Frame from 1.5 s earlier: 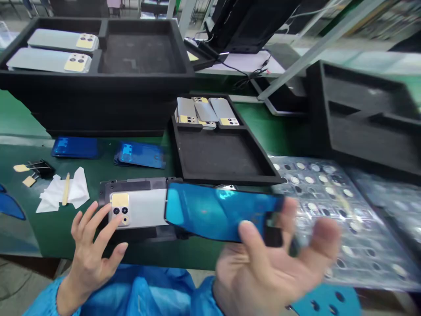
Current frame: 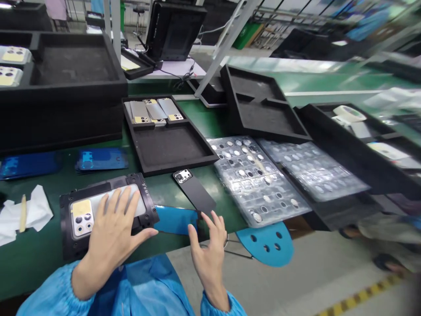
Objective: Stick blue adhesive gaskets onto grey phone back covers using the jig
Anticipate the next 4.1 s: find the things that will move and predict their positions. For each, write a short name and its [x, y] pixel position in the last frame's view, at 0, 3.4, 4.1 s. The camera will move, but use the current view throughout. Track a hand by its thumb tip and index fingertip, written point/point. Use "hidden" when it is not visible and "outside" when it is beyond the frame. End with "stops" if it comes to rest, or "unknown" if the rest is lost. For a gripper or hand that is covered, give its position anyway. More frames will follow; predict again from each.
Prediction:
grey phone back cover: [105, 211] [102, 220] outside
left hand: [153, 227]/[137, 193] [107, 202]/[88, 204] outside
right hand: [191, 226]/[200, 214] [188, 260]/[190, 250] outside

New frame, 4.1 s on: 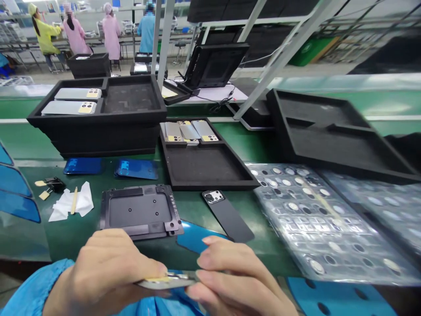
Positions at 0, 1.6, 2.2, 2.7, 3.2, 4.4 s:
grey phone back cover: [168, 281] [142, 169] stops
blue adhesive gasket: [201, 239] [201, 239] [226, 285] [144, 207] [143, 211] [140, 211]
right hand: [193, 280]/[196, 282] [177, 191]/[172, 183] [251, 302]/[234, 282] [139, 227]/[141, 209] [136, 234]/[140, 213] [223, 220]/[236, 210]

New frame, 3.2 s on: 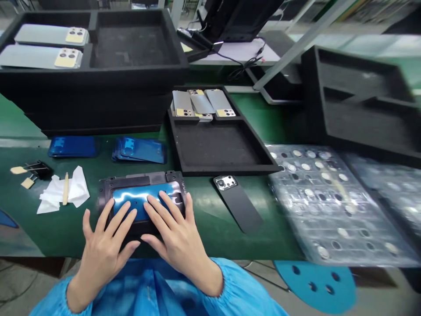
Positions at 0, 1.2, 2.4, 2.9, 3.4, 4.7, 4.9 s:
grey phone back cover: [237, 203] [238, 197] hidden [148, 209] stops
left hand: [136, 237]/[135, 211] [135, 219]/[139, 196] unknown
right hand: [140, 232]/[143, 206] [232, 206]/[246, 194] unknown

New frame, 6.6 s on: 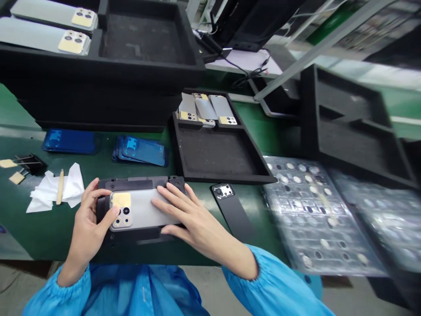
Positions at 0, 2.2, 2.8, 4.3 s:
grey phone back cover: [145, 209] [142, 264] outside [133, 261]
blue adhesive gasket: hidden [139, 262] outside [133, 262]
left hand: [118, 205]/[109, 197] [117, 302]/[110, 232] [109, 286]/[139, 272] [129, 280]/[119, 301]
right hand: [158, 228]/[149, 202] outside outside/[166, 314] [153, 303]/[181, 271]

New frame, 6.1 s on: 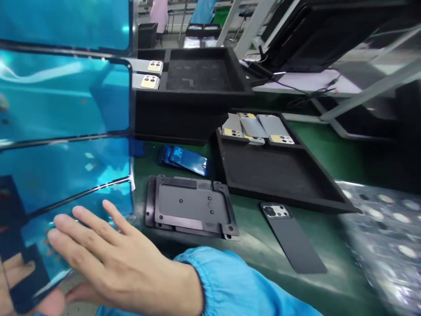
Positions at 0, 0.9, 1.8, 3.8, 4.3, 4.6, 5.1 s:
grey phone back cover: [293, 237] [293, 237] [294, 225] hidden [372, 230] [289, 209] [213, 190]
blue adhesive gasket: [72, 230] [205, 193] [195, 194] [191, 198] stops
right hand: [59, 293]/[52, 241] [213, 197]/[267, 179] [289, 234]/[311, 226] unknown

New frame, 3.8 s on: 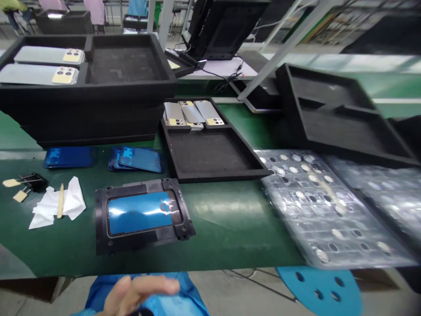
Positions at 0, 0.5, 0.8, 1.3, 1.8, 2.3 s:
grey phone back cover: hidden [278, 210] [221, 206] [155, 203] [148, 215] [147, 215]

